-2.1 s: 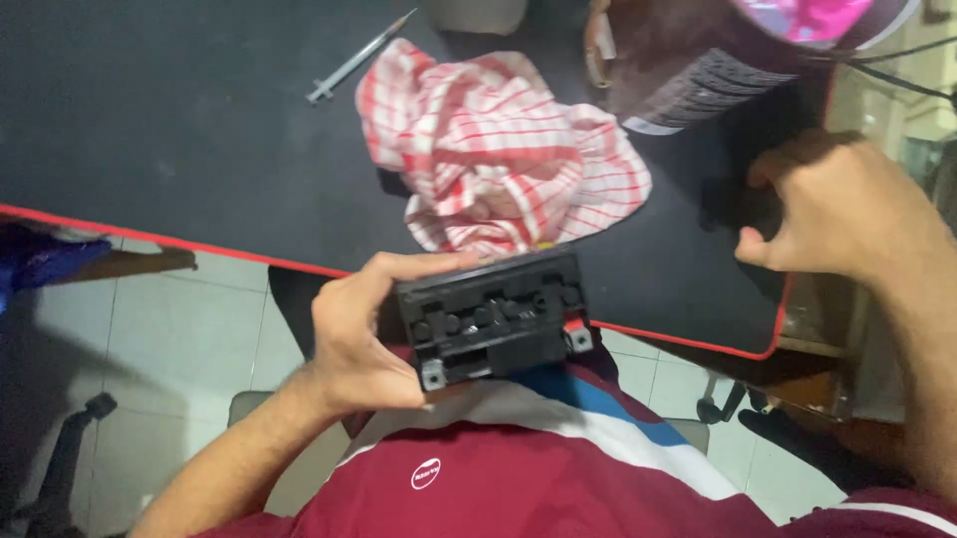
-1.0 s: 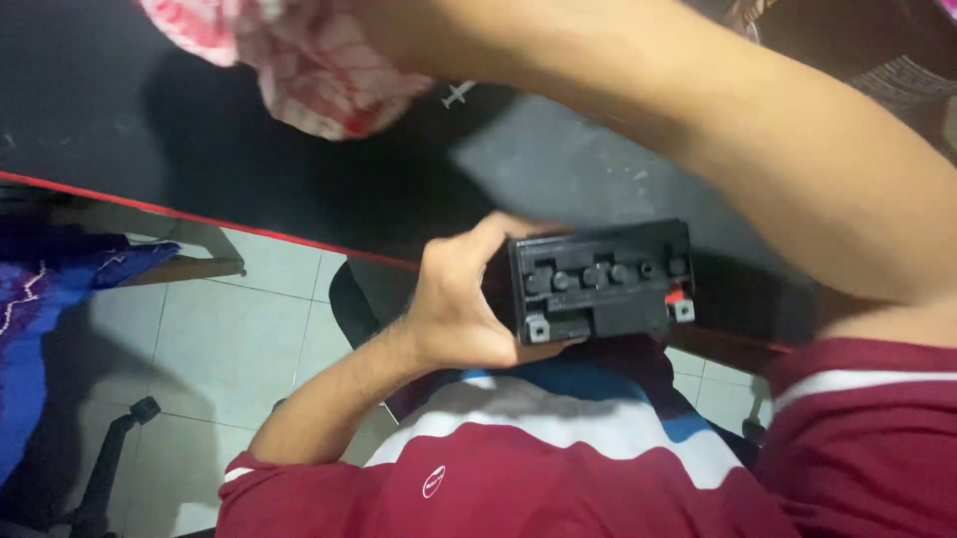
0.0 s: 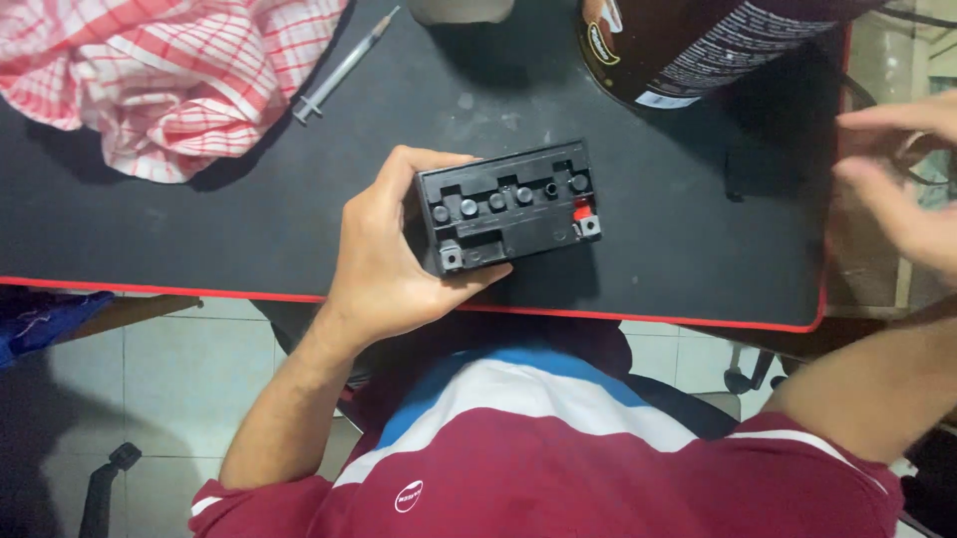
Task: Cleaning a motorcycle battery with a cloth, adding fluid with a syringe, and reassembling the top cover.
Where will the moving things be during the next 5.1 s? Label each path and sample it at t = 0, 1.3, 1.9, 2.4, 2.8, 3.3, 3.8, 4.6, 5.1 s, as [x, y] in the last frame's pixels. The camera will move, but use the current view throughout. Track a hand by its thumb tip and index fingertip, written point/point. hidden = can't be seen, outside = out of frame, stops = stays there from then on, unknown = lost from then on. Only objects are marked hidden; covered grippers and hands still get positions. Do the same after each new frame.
black motorcycle battery: [508, 208] [510, 201] [471, 178] [469, 176] [463, 171] [475, 145] stops
flat black battery cover: [770, 173] [682, 198] [598, 179] stops
small black rubber cap: [579, 184] [579, 184] [579, 184] [549, 164] hidden hidden hidden hidden hidden
left hand: [513, 269]/[466, 173] [433, 222]/[442, 133] [399, 208]/[394, 113] [424, 222]/[394, 99] [426, 239]/[395, 96] [437, 141]/[436, 106] [464, 106]/[450, 138] [487, 109]/[467, 138] [456, 101]/[450, 131]
right hand: [846, 158]/[848, 127] [676, 221]/[671, 168] [566, 130]/[563, 124] [588, 136]/[591, 157] [569, 117]/[595, 139] [552, 109]/[575, 137] [580, 124]/[593, 148] [564, 113]/[563, 140] [559, 103]/[580, 137]

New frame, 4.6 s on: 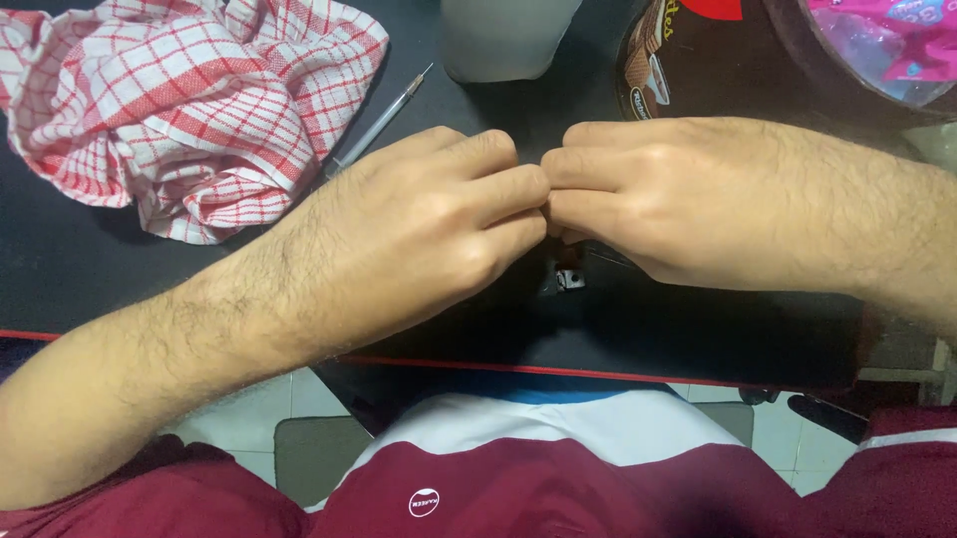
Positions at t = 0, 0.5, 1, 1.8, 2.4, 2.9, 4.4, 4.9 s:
left hand: [524, 211]/[503, 239] [501, 247]/[492, 265] [597, 379]/[598, 366] [655, 260]/[661, 260] [632, 246]/[652, 245] [657, 256]/[675, 252] unknown
right hand: [600, 201]/[598, 227] [596, 194]/[617, 229] [680, 236]/[689, 232] [683, 255]/[693, 248] [672, 251]/[681, 243] [673, 262]/[693, 268] [657, 244]/[670, 244] [688, 237]/[690, 236]

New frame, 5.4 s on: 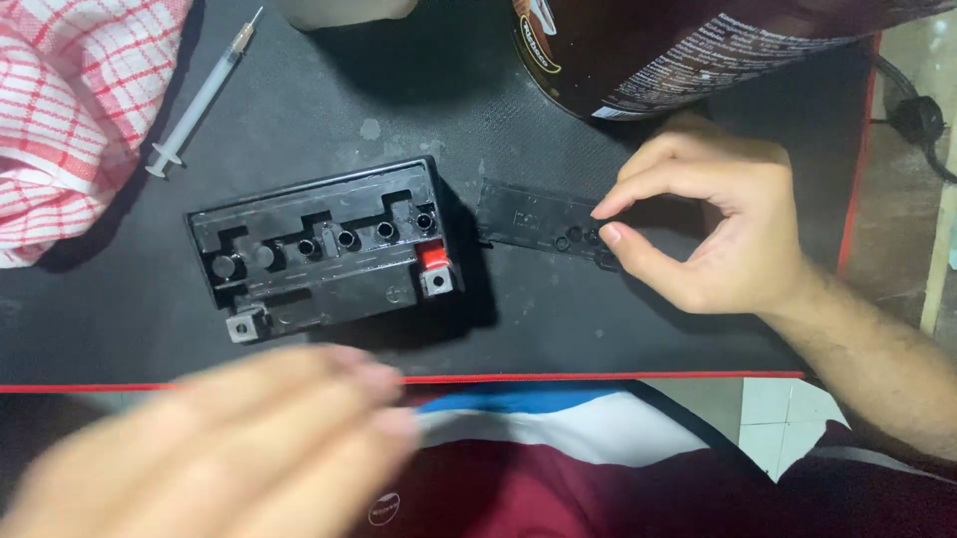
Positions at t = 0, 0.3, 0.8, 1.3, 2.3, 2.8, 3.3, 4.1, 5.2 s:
right hand: [596, 218]/[602, 217] [575, 267]/[587, 220] [580, 256]/[589, 208] [585, 252]/[590, 201] [588, 252]/[592, 208] [594, 258]/[591, 222] [593, 259]/[589, 224] [585, 262]/[584, 220] [583, 256]/[581, 222]

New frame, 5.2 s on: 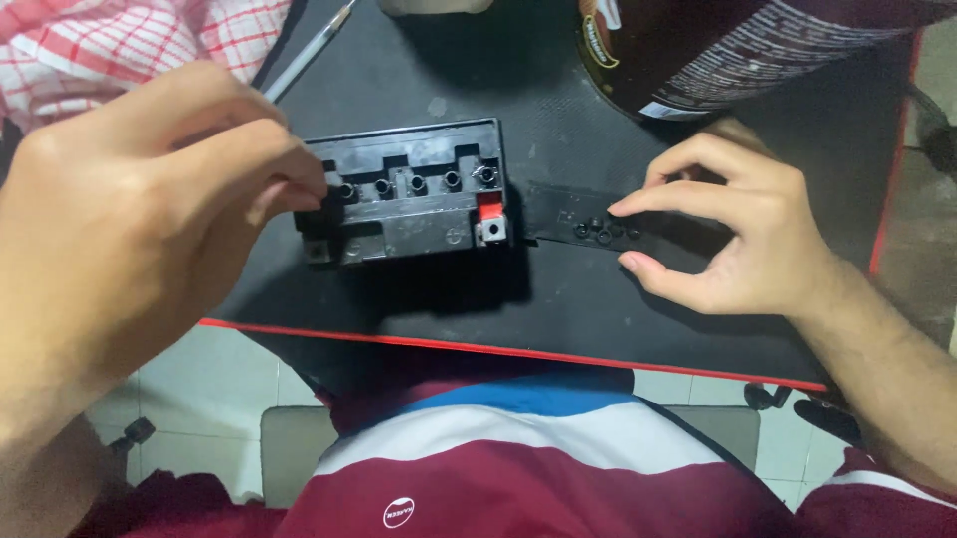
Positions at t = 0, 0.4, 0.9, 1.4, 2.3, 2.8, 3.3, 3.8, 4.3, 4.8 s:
flat black battery cover: [591, 217] [588, 221] [585, 219] [583, 214] [583, 211] [598, 220] [576, 154] [567, 126] [544, 105] [520, 104]
thin plastic syringe: [307, 55] [307, 55] [307, 55] [307, 55] [307, 55] [307, 55] [307, 55] [307, 55] [303, 51] [267, 54]
small black rubber cap: [314, 196] hidden hidden hidden hidden hidden [482, 106] stops
left hand: [290, 145]/[308, 189] [245, 174]/[282, 206] [587, 336]/[581, 318] [547, 234]/[574, 223] [552, 221]/[559, 214] [557, 221]/[564, 213] [461, 378]/[460, 370] [252, 258]/[186, 194] [216, 131]/[256, 93] [223, 130]/[236, 108]
right hand: [617, 245]/[618, 211] [613, 249]/[616, 214] [603, 241]/[607, 212] [602, 210]/[609, 210] [606, 213]/[606, 212] [613, 237]/[618, 188] [596, 180]/[613, 143] [587, 145]/[602, 113] [577, 137]/[582, 93] [560, 130]/[548, 69]

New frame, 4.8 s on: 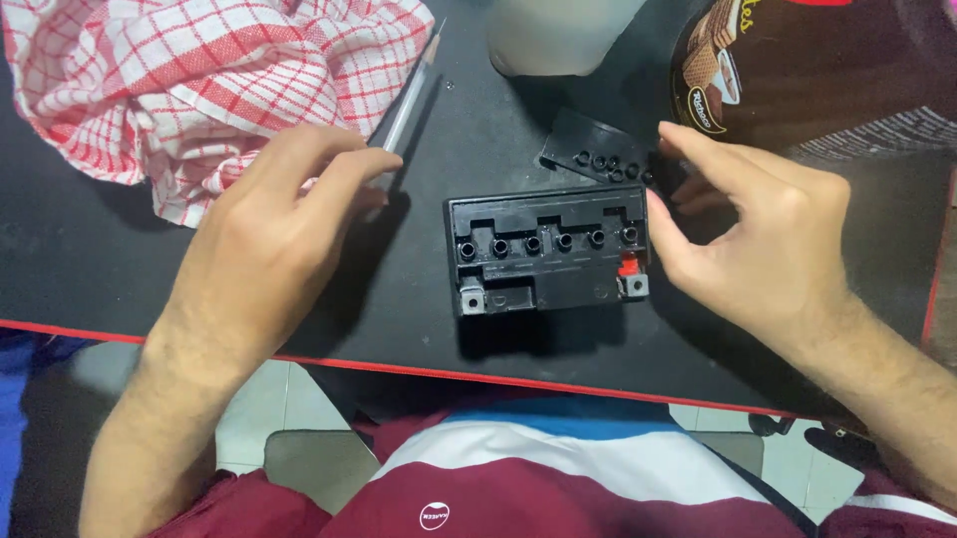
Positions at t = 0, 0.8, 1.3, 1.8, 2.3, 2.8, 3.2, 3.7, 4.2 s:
black motorcycle battery: [547, 250] [547, 250] [555, 253] [568, 287] [568, 298] [594, 306] [617, 264] [627, 265] [703, 309]
thin plastic syringe: [407, 112] [658, 138] [913, 140] [907, 139] [896, 149] [897, 157] [905, 203] [836, 213] [788, 232]
left hand: [363, 181]/[382, 163] [581, 283]/[567, 135] [487, 367]/[519, 189] [545, 454]/[482, 306] [535, 390]/[578, 199] [544, 370]/[653, 189] [611, 333]/[573, 200] [592, 359]/[577, 193] [774, 209]/[889, 198]
right hand: [660, 187]/[659, 133] [653, 193]/[695, 181] [854, 141]/[930, 135] [914, 148]/[956, 117] [887, 164]/[930, 126] [889, 170]/[930, 135] [901, 199]/[946, 167] [815, 229]/[845, 209] [756, 243]/[801, 241]

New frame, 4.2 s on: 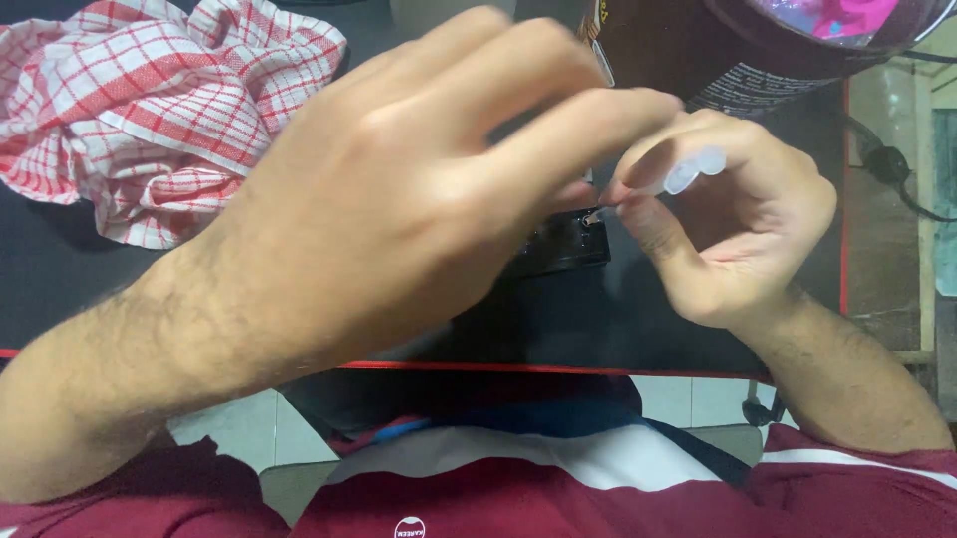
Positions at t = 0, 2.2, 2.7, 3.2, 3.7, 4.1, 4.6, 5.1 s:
thin plastic syringe: [658, 184] hidden hidden hidden hidden hidden [697, 178] [649, 176]
left hand: [568, 138]/[633, 110] [669, 163]/[633, 167] [655, 153]/[627, 202] [655, 143]/[662, 179] [656, 145]/[633, 172] [755, 187]/[677, 200] [686, 190]/[668, 150] [687, 199]/[680, 152]
right hand: [615, 190]/[649, 183] [645, 529]/[731, 516] [600, 206]/[657, 214] [605, 193]/[630, 196] [612, 191]/[616, 186] [631, 170]/[632, 210] [676, 188]/[648, 174] [613, 183]/[619, 190]

